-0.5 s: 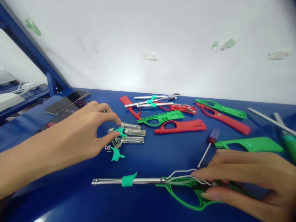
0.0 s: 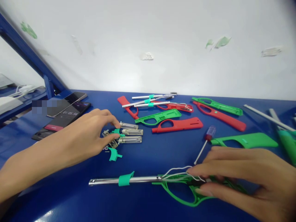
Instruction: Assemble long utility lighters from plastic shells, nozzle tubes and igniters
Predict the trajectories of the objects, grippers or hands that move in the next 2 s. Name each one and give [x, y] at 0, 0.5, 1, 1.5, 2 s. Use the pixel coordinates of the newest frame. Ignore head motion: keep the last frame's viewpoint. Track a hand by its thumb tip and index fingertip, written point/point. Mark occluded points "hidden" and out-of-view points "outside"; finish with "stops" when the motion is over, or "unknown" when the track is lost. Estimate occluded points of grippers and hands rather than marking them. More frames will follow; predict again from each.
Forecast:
small teal plastic trigger piece: [117, 133] [130, 137] [140, 141] [149, 144] [157, 171]
left hand: [116, 128]/[118, 127] [134, 139]/[129, 133] [142, 142]/[136, 148] [172, 149]/[173, 146] [163, 152]/[165, 156]

